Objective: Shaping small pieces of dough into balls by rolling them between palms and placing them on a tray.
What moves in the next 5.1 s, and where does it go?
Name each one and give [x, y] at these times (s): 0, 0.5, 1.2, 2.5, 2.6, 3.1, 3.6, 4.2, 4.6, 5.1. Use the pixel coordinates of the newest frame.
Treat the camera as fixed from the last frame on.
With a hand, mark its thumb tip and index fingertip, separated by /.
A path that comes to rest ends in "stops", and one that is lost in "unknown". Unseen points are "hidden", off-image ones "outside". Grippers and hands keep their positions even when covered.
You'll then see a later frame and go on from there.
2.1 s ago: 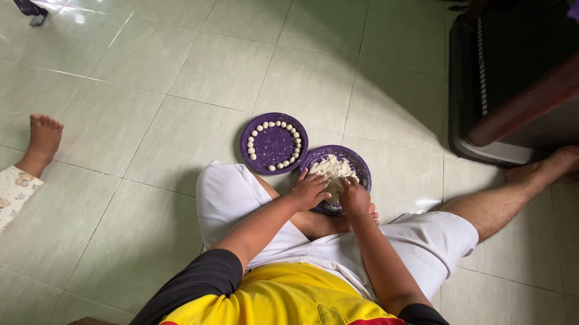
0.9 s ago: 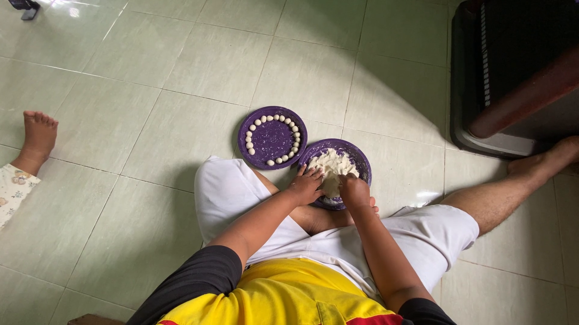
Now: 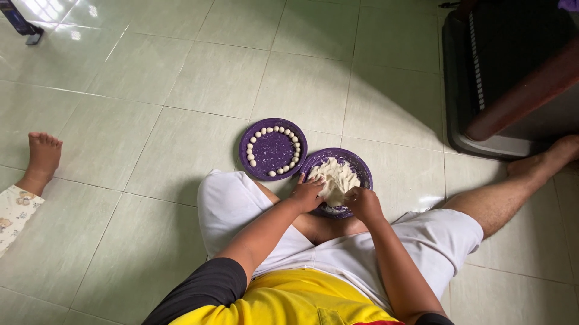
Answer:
small white dough ball: [348, 194] [349, 193] [327, 194] stops
right hand: [346, 202]/[346, 198] [344, 194]/[347, 192] [331, 195]/[337, 200] [325, 199]/[335, 197] [326, 198]/[335, 196] [325, 201]/[332, 196] [327, 200]/[330, 196] [326, 199]/[334, 198] [327, 198]/[335, 198] [328, 197]/[338, 194]

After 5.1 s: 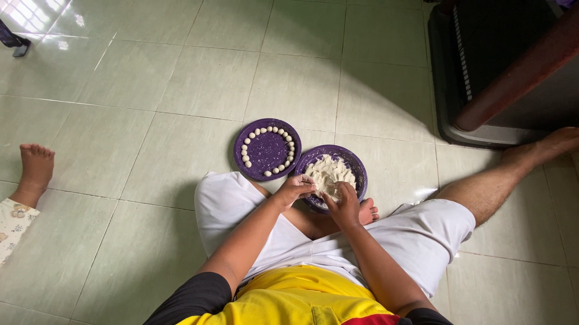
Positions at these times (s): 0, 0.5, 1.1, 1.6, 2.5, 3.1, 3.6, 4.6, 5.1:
left hand: [316, 188]/[313, 182] [316, 187]/[313, 184] [319, 190]/[315, 183] [321, 192]/[319, 184] [322, 191]/[319, 188] [321, 190]/[321, 190] [322, 192]/[321, 193] [322, 189]/[322, 194] [323, 191]/[321, 189]

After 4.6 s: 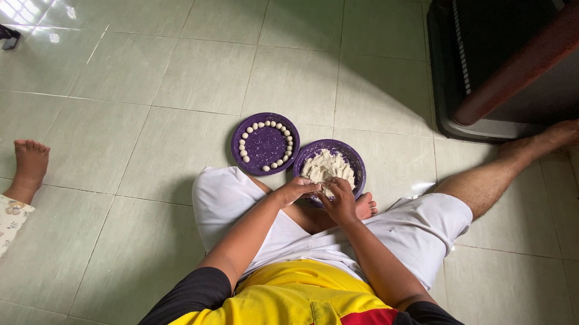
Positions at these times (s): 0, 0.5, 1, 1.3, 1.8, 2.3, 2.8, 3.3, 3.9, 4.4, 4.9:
small white dough ball: [322, 186] [322, 185] [320, 187] [322, 187] [321, 185] [321, 186] [319, 187] [301, 187] [318, 170] [326, 164] [333, 163]
left hand: [319, 185]/[320, 189] [320, 186]/[319, 184] [318, 181]/[319, 183] [318, 183]/[318, 184] [319, 185]/[320, 187] [320, 183]/[320, 188] [319, 181]/[318, 187] [285, 155]/[299, 158] [309, 143]/[321, 143] [305, 129]/[311, 115] [315, 145]/[319, 120]
right hand: [318, 193]/[322, 185] [321, 189]/[326, 183] [321, 191]/[327, 187] [317, 192]/[325, 187] [319, 191]/[323, 184] [319, 191]/[321, 183] [317, 192]/[322, 185] [303, 191]/[302, 187] [312, 171]/[324, 160] [347, 142]/[350, 117] [361, 141]/[375, 101]

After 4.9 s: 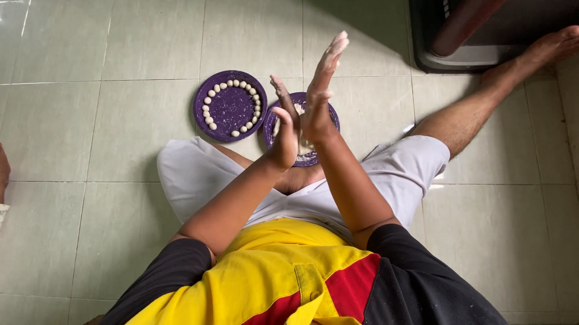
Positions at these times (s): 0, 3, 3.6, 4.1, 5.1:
small white dough ball: [301, 126] [301, 146] [296, 153] [267, 148] [233, 103]
left hand: [279, 109]/[281, 79] [288, 113]/[294, 86] [270, 127]/[299, 114] [263, 130]/[277, 113] [233, 100]/[232, 103]
right hand: [326, 98]/[338, 48] [315, 158]/[329, 105] [302, 162]/[317, 106] [269, 160]/[267, 102] [253, 57]/[246, 52]

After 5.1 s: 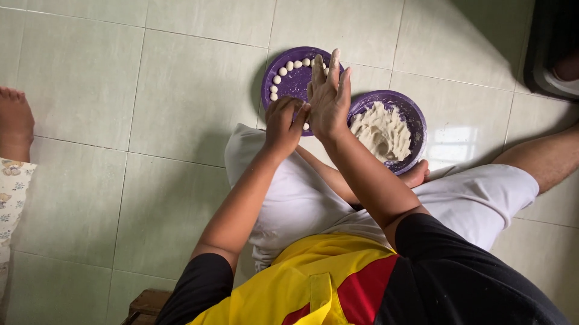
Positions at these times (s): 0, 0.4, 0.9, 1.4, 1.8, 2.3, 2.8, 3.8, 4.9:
small white dough ball: [306, 108] [290, 107] [292, 108] [286, 100] [288, 107] [291, 115] stops
left hand: [307, 107]/[303, 107] [293, 114]/[291, 109] [291, 109]/[289, 109] [287, 102]/[286, 95] [302, 117]/[301, 110] [353, 138]/[350, 120] [355, 149]/[351, 127] [354, 152]/[347, 132] [352, 152]/[349, 132]
right hand: [348, 71]/[332, 47] [303, 82]/[296, 83] [299, 102]/[304, 100] [304, 105]/[310, 103] [331, 113]/[331, 107] [371, 153]/[384, 134] [363, 144]/[368, 124] [362, 142]/[365, 119] [371, 138]/[369, 124]

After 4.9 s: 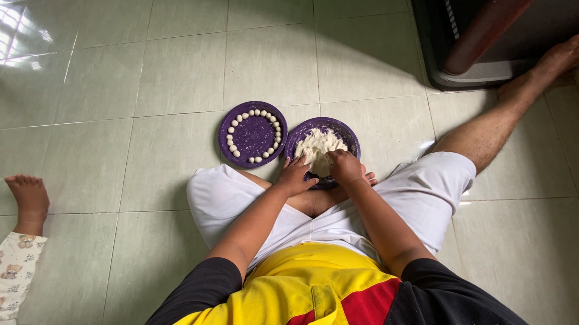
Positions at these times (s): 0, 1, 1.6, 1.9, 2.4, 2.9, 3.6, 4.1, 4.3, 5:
small white dough piece: hidden hidden hidden [317, 164] [313, 160] [312, 167] [327, 161] [330, 155] [329, 154] [318, 159]
left hand: [317, 182]/[311, 166] [317, 181]/[311, 165] [318, 181]/[310, 164] [317, 182]/[310, 165] [314, 177]/[309, 163] [314, 173]/[307, 172] [311, 165]/[305, 161] [315, 174]/[307, 158] [319, 178]/[307, 158] [315, 162]/[314, 162]
right hand: [333, 166]/[327, 155] [333, 172]/[327, 166] [330, 173]/[323, 166] [318, 171]/[319, 163] [316, 162]/[315, 154] [313, 164]/[314, 156] [329, 168]/[324, 161] [331, 161]/[327, 156] [331, 161]/[327, 155] [321, 159]/[326, 158]

